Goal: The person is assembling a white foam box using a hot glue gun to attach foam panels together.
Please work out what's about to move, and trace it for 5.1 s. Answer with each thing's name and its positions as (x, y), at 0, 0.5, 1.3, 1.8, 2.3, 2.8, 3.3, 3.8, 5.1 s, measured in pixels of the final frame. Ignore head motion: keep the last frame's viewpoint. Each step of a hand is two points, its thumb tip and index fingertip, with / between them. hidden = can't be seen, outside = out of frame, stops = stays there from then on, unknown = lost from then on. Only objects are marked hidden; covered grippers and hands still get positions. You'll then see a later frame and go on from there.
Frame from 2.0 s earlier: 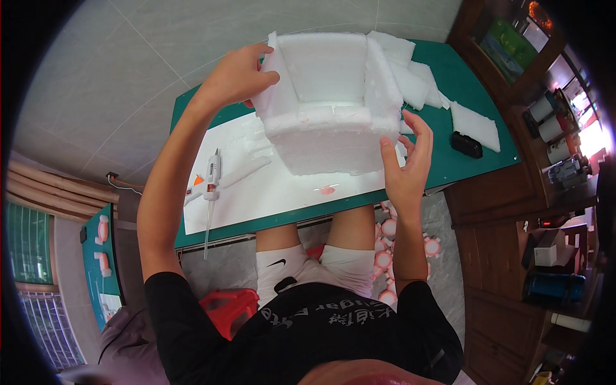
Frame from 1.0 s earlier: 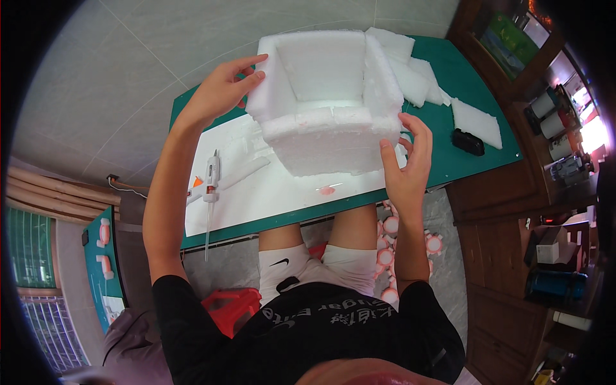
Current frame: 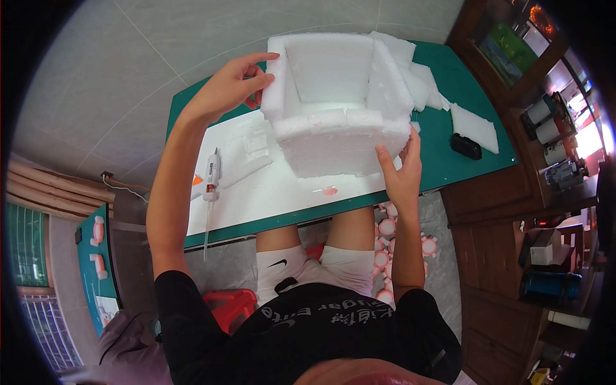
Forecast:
white foam box: (336, 106) (336, 106) (350, 103) (346, 101) (323, 103) (323, 103) (323, 103) (323, 103) hidden
hot glue gun: (211, 179) (211, 179) (211, 179) (211, 179) (211, 179) (211, 179) (215, 177) (207, 170) (197, 74)
long white foam strip: (274, 77) (274, 76) (292, 74) (302, 75) (288, 65) (297, 65) (429, 79) (440, 121) hidden
small white foam block: (365, 118) (364, 118) (385, 111) (398, 107) hidden hidden hidden hidden hidden
small white foam block: (327, 118) (328, 118) (354, 114) (372, 115) hidden hidden hidden hidden hidden
small white foam block: (292, 126) (291, 125) (317, 123) (344, 128) hidden hidden hidden hidden hidden
left hand: (272, 77)/(278, 61) (271, 76)/(279, 59) (273, 64)/(280, 54) (209, 144)/(212, 115) (201, 196)/(201, 174) (189, 204)/(189, 186) (195, 207)/(199, 181) (194, 184)/(197, 168) (202, 90)/(208, 91)
right hand: (379, 146)/(403, 122) (379, 146)/(402, 123) (394, 138)/(415, 118) (410, 128)/(433, 102) (293, 117)/(304, 80) (315, 93)/(316, 76) (454, 140)/(460, 127) (464, 166)/(461, 152) unknown

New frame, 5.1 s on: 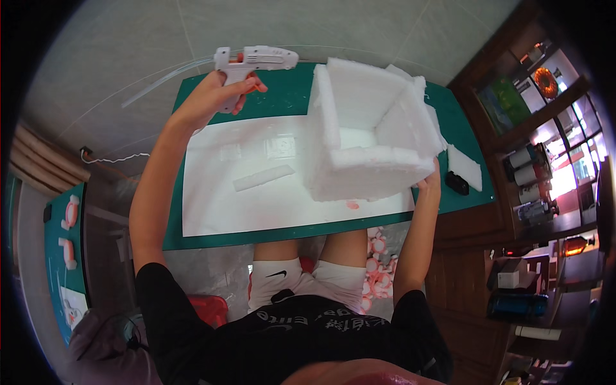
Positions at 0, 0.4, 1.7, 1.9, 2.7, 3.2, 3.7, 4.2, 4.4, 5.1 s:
hot glue gun: (250, 61) (238, 67) (220, 90) (220, 94) (215, 103) (207, 137) (203, 142) (212, 174) (224, 179) (223, 175)
long white foam strip: hidden hidden hidden hidden hidden hidden hidden (458, 124) (465, 119) (303, 100)
left hand: (257, 80)/(257, 83) (242, 84)/(246, 86) (223, 110)/(228, 97) (223, 117)/(226, 102) (215, 127)/(211, 125) (205, 161)/(213, 144) (202, 168)/(204, 152) (208, 194)/(210, 179) (214, 198)/(215, 181) (213, 193)/(212, 175)

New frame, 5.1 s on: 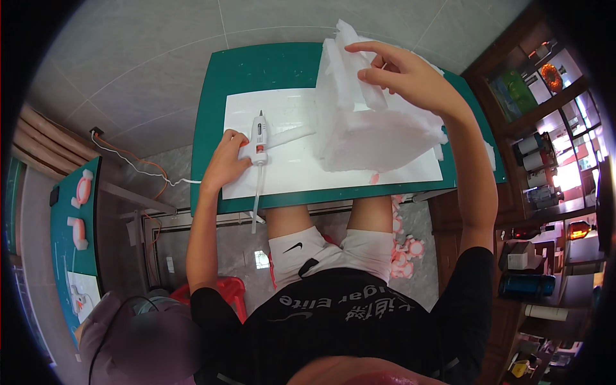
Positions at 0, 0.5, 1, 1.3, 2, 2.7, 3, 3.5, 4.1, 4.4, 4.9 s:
white foam box: (375, 117) (375, 117) (375, 117) (375, 117) (375, 117) (378, 102) (375, 102) (374, 106) stops
long white foam strip: (362, 65) (348, 67) (347, 62) (345, 70) (345, 58) (325, 65) (322, 64) (324, 67) stops
left hand: (247, 160)/(246, 142) (251, 160)/(248, 143) (251, 163)/(249, 143) (239, 126)/(244, 99) (346, 39)/(347, 36) (329, 33)/(333, 36) (325, 30)/(326, 34) (339, 35)/(345, 41) (336, 35)/(343, 41) (337, 35)/(343, 41) (355, 33)/(345, 36)
right hand: (364, 74)/(350, 51) (340, 76)/(338, 55) (344, 80)/(336, 60) (344, 81)/(333, 62) (349, 82)/(338, 65) (323, 124)/(337, 82) (320, 122)/(333, 82) (321, 123)/(332, 85) (315, 126)/(331, 86) (317, 131)/(335, 86) (318, 132)/(334, 89)

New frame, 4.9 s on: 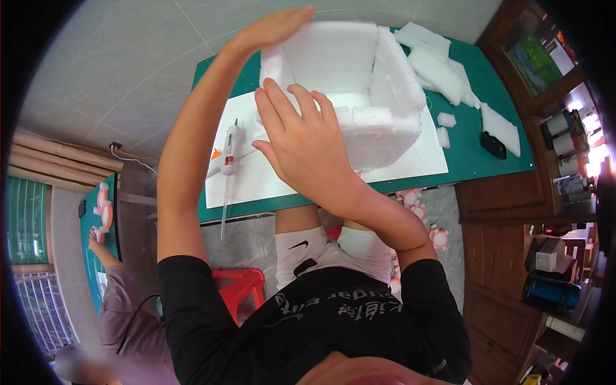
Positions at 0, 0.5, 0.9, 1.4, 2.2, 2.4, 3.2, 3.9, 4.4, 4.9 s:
white foam box: (345, 96) (338, 93) (343, 92) (343, 94) (324, 97) (323, 99) (326, 97) (361, 60) (388, 57) (367, 60)
long white foam strip: (272, 67) (261, 70) (267, 66) (270, 61) (249, 74) (247, 77) (255, 61) outside outside outside
small white foam block: (372, 116) (357, 116) (360, 118) (360, 117) (351, 115) (349, 116) (350, 89) hidden hidden hidden
small white foam block: (343, 116) (328, 117) (330, 118) (328, 116) (307, 117) (306, 120) (312, 92) hidden hidden hidden
small white foam block: hidden hidden hidden hidden (267, 127) (267, 130) (276, 104) hidden hidden hidden
left hand: (306, 16)/(304, 21) (305, 19)/(306, 10) outside/(300, 0) (245, 18)/(258, 14) (249, 60)/(274, 59) (249, 74)/(270, 73) (266, 112)/(282, 100) (373, 167)/(364, 117) (400, 184)/(411, 149) (349, 154)/(334, 117)
right hand: (261, 143)/(263, 95) (256, 140)/(258, 94) (255, 141)/(258, 94) (241, 153)/(251, 94) (416, 136)/(392, 113) (413, 138)/(392, 119) (399, 127)/(376, 114) (429, 96)/(393, 84) (420, 95)/(397, 79) (437, 106)/(413, 88)

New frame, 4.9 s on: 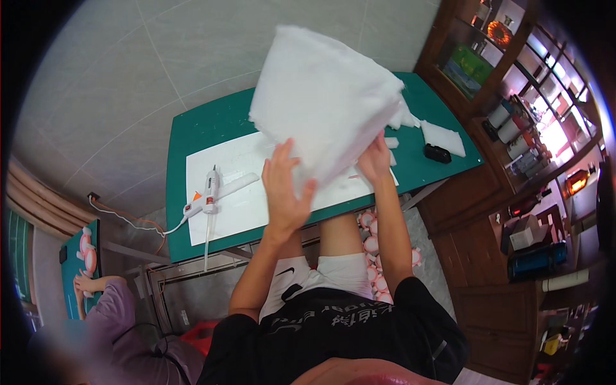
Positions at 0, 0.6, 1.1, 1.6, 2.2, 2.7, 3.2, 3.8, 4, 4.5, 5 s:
white foam box: (322, 104) (304, 132) (301, 121) (300, 121) (303, 128) (301, 122) (300, 123) (302, 127) (302, 127) (302, 127) (306, 122)
long white foam strip: (342, 50) (252, 109) (254, 104) (250, 105) (245, 118) (252, 104) (250, 105) (252, 104) stops
small white foam block: hidden (325, 145) (322, 136) (323, 140) (323, 169) (317, 140) (322, 141) (346, 148) (333, 170) (282, 210) (263, 183)
small white foam block: hidden (295, 148) (294, 139) (308, 142) (307, 170) (306, 157) (305, 144) (296, 161) (278, 198) (268, 210) (257, 178)
left hand: (316, 176)/(301, 149) (274, 197)/(257, 179) (279, 168)/(277, 144) (297, 159)/(302, 140) (299, 181)/(302, 171) (297, 158)/(305, 135) (289, 153)/(292, 137) (288, 171)/(291, 152) (282, 206)/(275, 182) (278, 211)/(271, 189) (267, 183)/(253, 149)
right hand: (383, 132)/(362, 121) (344, 186)/(352, 160) (353, 156)/(354, 136) (327, 159)/(322, 141) (329, 183)/(322, 169) (323, 157)/(320, 137) (322, 151)/(323, 127) (338, 159)/(346, 136) (326, 182)/(334, 153) (289, 215)/(278, 190) (270, 154)/(277, 135)

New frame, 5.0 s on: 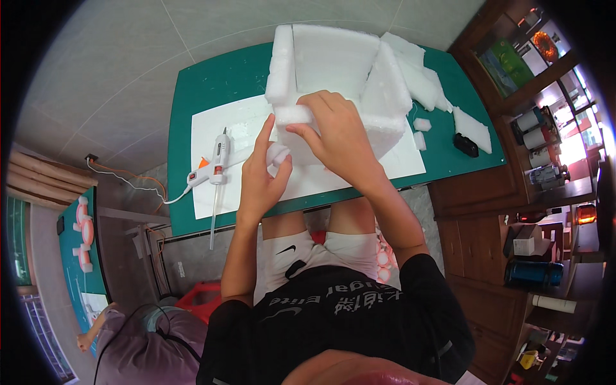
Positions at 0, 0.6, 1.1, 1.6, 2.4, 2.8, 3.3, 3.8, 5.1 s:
long white foam strip: (280, 64) (277, 64) (276, 62) (276, 62) (276, 62) (276, 62) (276, 62) (276, 62) (246, 68)
small white foam block: (281, 158) (275, 155) (243, 116) (242, 164) hidden hidden (391, 213) (429, 150) (424, 153)
small white foam block: (274, 152) (266, 150) (233, 114) (235, 160) (386, 207) (387, 210) (386, 221) (421, 152) (414, 157)
small white foam block: (294, 116) (343, 128) (398, 158) (383, 163) stops
left hand: (286, 158)/(272, 117) (282, 153)/(266, 117) (258, 110)/(242, 97) (261, 157)/(247, 145) (384, 213)/(393, 189) (393, 218)/(394, 192) (383, 218)/(384, 195) (255, 47)/(249, 38) (276, 13)/(265, 7)
right hand: (294, 127)/(304, 104) (335, 139)/(349, 114) (400, 165)/(407, 152) (415, 177)/(414, 154) (429, 211)/(419, 172) (411, 215)/(421, 188) (392, 227)/(397, 212) (425, 159)/(436, 150) (419, 162)/(432, 150)

